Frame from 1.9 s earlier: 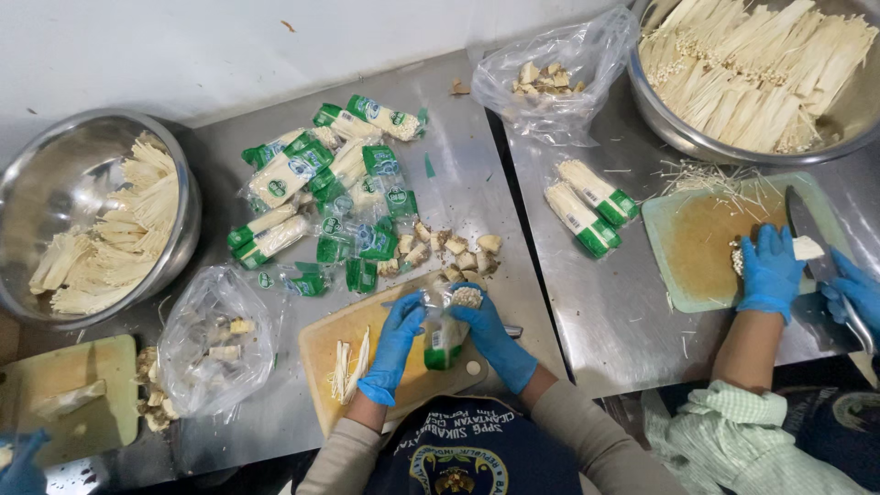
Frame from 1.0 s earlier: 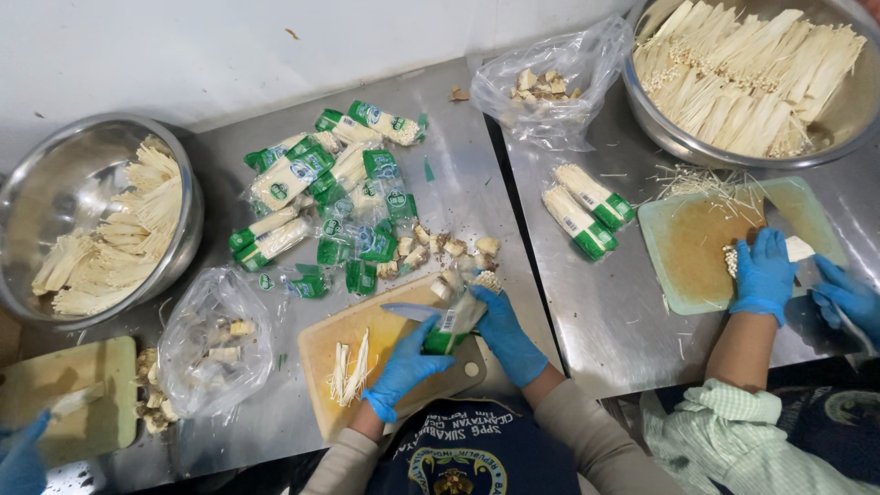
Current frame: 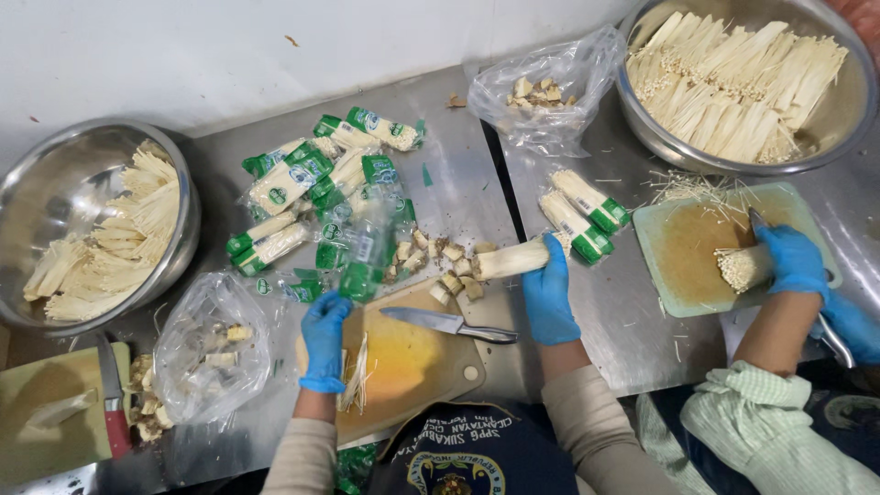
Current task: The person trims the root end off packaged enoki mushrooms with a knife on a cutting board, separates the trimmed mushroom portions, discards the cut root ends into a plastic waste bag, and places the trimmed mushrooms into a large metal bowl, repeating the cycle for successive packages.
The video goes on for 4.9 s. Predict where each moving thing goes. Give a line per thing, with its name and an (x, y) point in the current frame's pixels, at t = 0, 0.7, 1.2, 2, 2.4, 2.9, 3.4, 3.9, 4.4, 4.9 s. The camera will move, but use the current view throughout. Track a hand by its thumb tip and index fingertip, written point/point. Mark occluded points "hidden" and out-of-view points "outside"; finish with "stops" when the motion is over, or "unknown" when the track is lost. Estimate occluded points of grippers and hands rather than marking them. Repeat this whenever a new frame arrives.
steel kitchen knife: (451, 325) (451, 325) (437, 319) (449, 342) (446, 343) (438, 332) (431, 319) stops
enoki mushroom bunch: (520, 257) (421, 268) (394, 326) (418, 340) (419, 340) (419, 339) (400, 331) (509, 249) (561, 193) (585, 227)
left hand: (346, 299)/(341, 284) (420, 268)/(415, 242) (409, 341)/(399, 336) (447, 339)/(430, 318) (450, 337)/(432, 312) (449, 336)/(435, 321) (417, 341)/(405, 311) (527, 262)/(517, 236) (601, 235)/(582, 194) (336, 278)/(322, 268)
right hand: (551, 229)/(548, 221) (488, 253)/(452, 253) (481, 346)/(477, 322) (475, 372)/(478, 356) (477, 371)/(480, 361) (472, 350)/(471, 348) (463, 348)/(464, 327) (502, 359)/(511, 327) (533, 385)/(540, 354) (526, 346)/(523, 317)

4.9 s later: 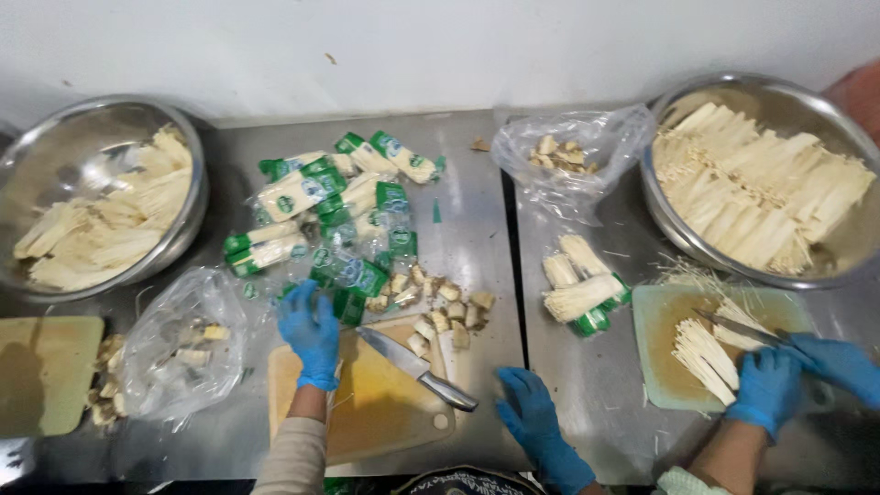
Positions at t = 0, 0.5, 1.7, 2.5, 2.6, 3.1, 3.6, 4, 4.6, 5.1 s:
enoki mushroom bunch: (261, 237) (284, 234) (360, 380) (400, 365) (404, 367) (407, 372) (402, 373) (417, 370) (406, 356) (373, 345)
left hand: (324, 295)/(313, 282) (287, 244)/(271, 219) (358, 374)/(367, 336) (405, 361)/(402, 364) (406, 367)/(404, 368) (408, 369)/(406, 370) (408, 365)/(409, 359) (410, 363)/(416, 354) (409, 349)/(410, 341) (405, 369)/(408, 364)
right hand: (501, 401)/(504, 371) (485, 430)/(490, 398) (376, 337)/(374, 330) (417, 357)/(423, 359) (422, 352)/(424, 354) (422, 362)/(428, 364) (422, 363)/(422, 358) (429, 347)/(426, 353) (418, 348)/(420, 343) (416, 339)/(417, 351)

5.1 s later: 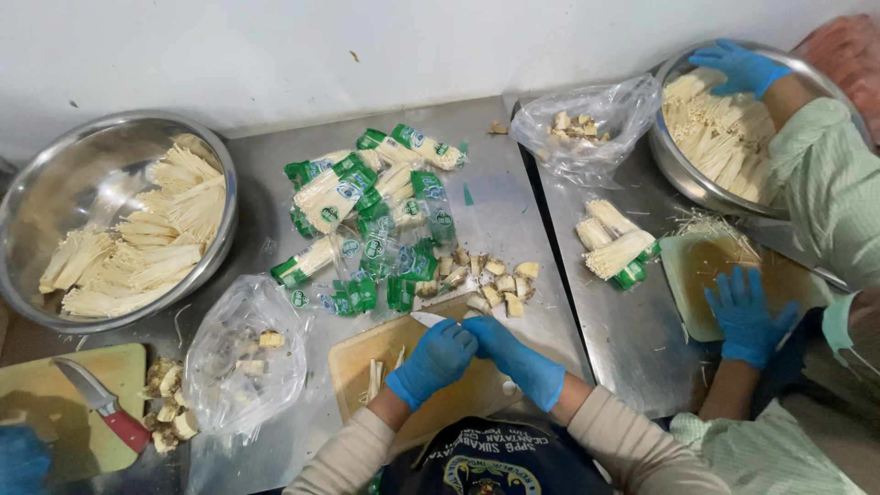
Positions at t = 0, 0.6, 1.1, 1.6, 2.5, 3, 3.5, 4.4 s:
enoki mushroom bunch: (439, 325) (400, 313) (378, 340) (442, 385) (446, 371) (472, 337) (470, 347) (532, 273)
green and clear plastic wrapper: hidden (428, 311) (399, 351) (451, 407) (453, 391) (471, 363) (472, 370) (425, 347)
left hand: (462, 347)/(465, 342) (328, 310)/(341, 306) (317, 300)/(319, 304) (411, 330)/(422, 327) (416, 320)/(424, 313) (469, 344)/(461, 325) (455, 329)/(451, 333) (392, 316)/(395, 318)
right hand: (460, 320)/(463, 333) (521, 297)/(514, 307) (518, 206)/(511, 206) (463, 352)/(451, 335) (448, 368)/(438, 345) (474, 335)/(458, 312) (477, 325)/(454, 323) (547, 259)/(532, 247)

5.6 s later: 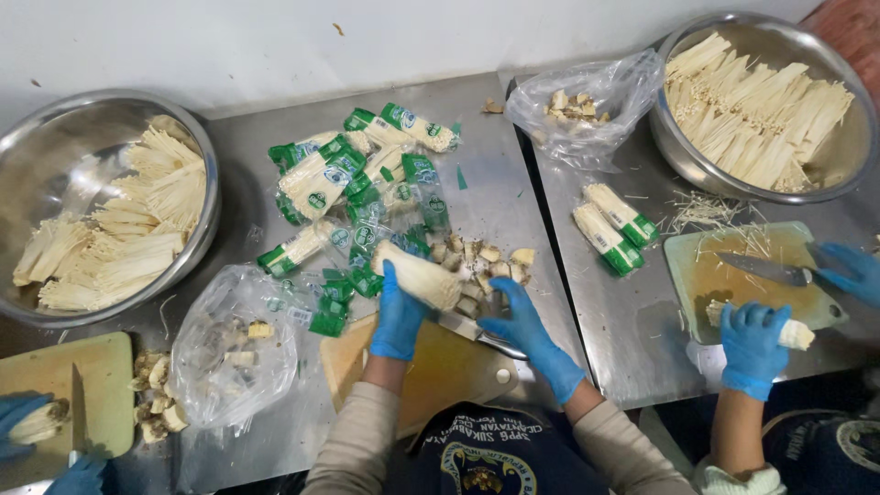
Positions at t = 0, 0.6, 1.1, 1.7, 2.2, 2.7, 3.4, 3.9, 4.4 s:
steel kitchen knife: (470, 331) (471, 295) (466, 332) (473, 345) (465, 340) (458, 310) (475, 314) stops
enoki mushroom bunch: (417, 276) (445, 358) (444, 336) (439, 344) (437, 342) (420, 340) (454, 268) (609, 236) (639, 229)
left hand: (383, 257)/(417, 246) (467, 355)/(455, 327) (457, 347)/(438, 322) (462, 344)/(437, 313) (460, 340)/(440, 312) (433, 348)/(413, 316) (436, 309)/(389, 266) (372, 353)/(351, 331) (369, 324)/(324, 315)
right hand: (481, 321)/(491, 280) (496, 318)/(494, 298) (493, 369)/(492, 346) (490, 371)/(489, 353) (481, 358)/(477, 348) (482, 333)/(485, 314) (453, 271)/(453, 242) (624, 213)/(621, 204) (558, 189)/(570, 169)

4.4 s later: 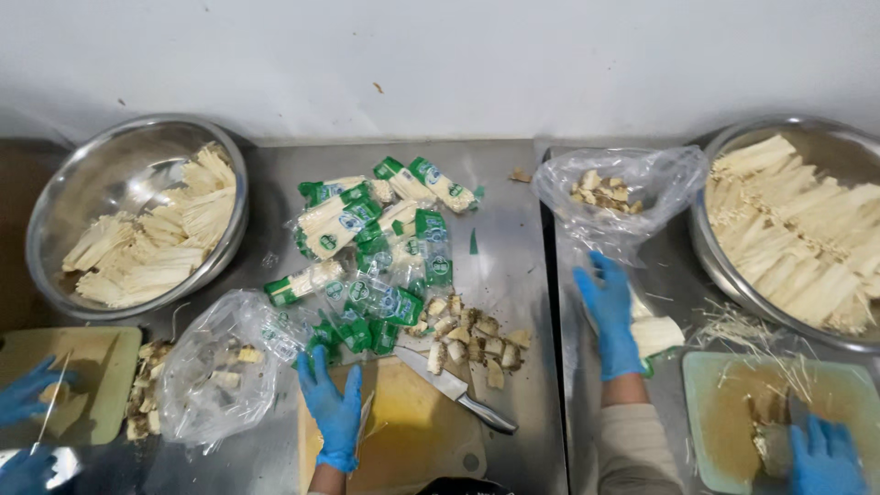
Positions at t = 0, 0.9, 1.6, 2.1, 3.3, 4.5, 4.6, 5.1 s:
steel kitchen knife: (454, 389) (454, 389) (454, 389) (454, 389) hidden (440, 371) (443, 368) (461, 313)
enoki mushroom bunch: (305, 282) (305, 282) (305, 282) (305, 282) (305, 282) (327, 275) (323, 280) (331, 381)
bunch of empty green wrappers: (360, 316) (367, 311) (410, 301) (330, 456) outside hidden hidden hidden
pile of cut mushroom root ends: (470, 338) (470, 338) (470, 338) (470, 338) (470, 338) (470, 338) (470, 338) (479, 301)
left hand: (355, 368)/(315, 350) (350, 290)/(388, 276) (306, 395)/(323, 368) outside (144, 437)/(149, 420) (330, 279)/(327, 262) (337, 292)/(327, 272) (351, 384)/(343, 346)
right hand: (576, 269)/(594, 249) (359, 322)/(389, 253) (434, 274)/(435, 258) (362, 414)/(353, 416) outside/(281, 493) (472, 405)/(479, 383) (474, 392)/(477, 369) (483, 322)/(486, 320)

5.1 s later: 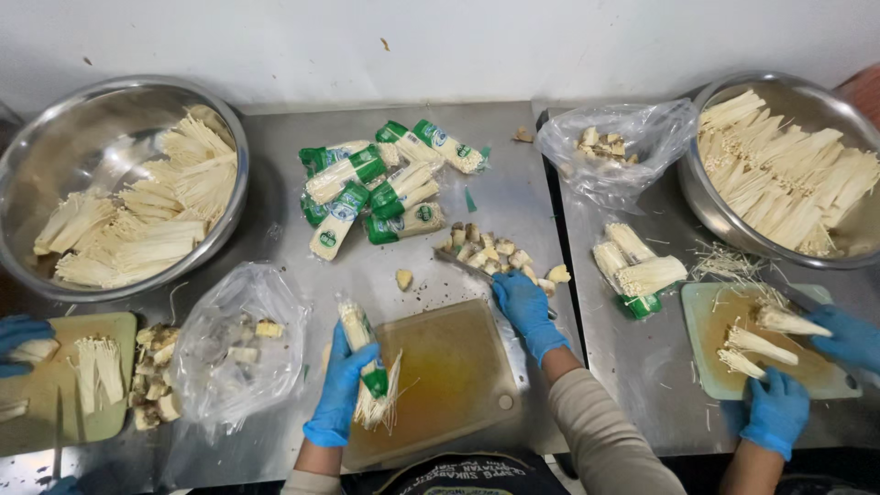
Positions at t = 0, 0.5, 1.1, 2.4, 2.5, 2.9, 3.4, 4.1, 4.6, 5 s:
steel kitchen knife: (474, 272) (506, 332) stops
enoki mushroom bunch: (362, 344) (435, 387) (463, 375) (414, 364) (424, 369) (460, 386) (474, 370) (475, 337) (484, 322) (500, 295)
green and clear plastic wrapper: (369, 360) (435, 403) (461, 374) (425, 372) (433, 381) (461, 403) (470, 394) (462, 368) (421, 346) (432, 259)
left hand: (372, 350)/(357, 316) (436, 382)/(452, 356) (444, 348)/(446, 342) (353, 313)/(357, 313) (374, 313)/(378, 316) (431, 342)/(429, 331) (451, 365)/(446, 368) (451, 354)/(449, 356) (405, 313)/(407, 315) (420, 275)/(417, 231)
right hand: (491, 282)/(494, 280) (477, 347)/(474, 321) (462, 354)/(457, 348) (524, 244)/(534, 219) (498, 262)/(504, 240) (462, 361)/(441, 366) (481, 369)/(459, 370) (470, 338)/(455, 330) (471, 323)/(457, 313) (509, 278)/(483, 270)

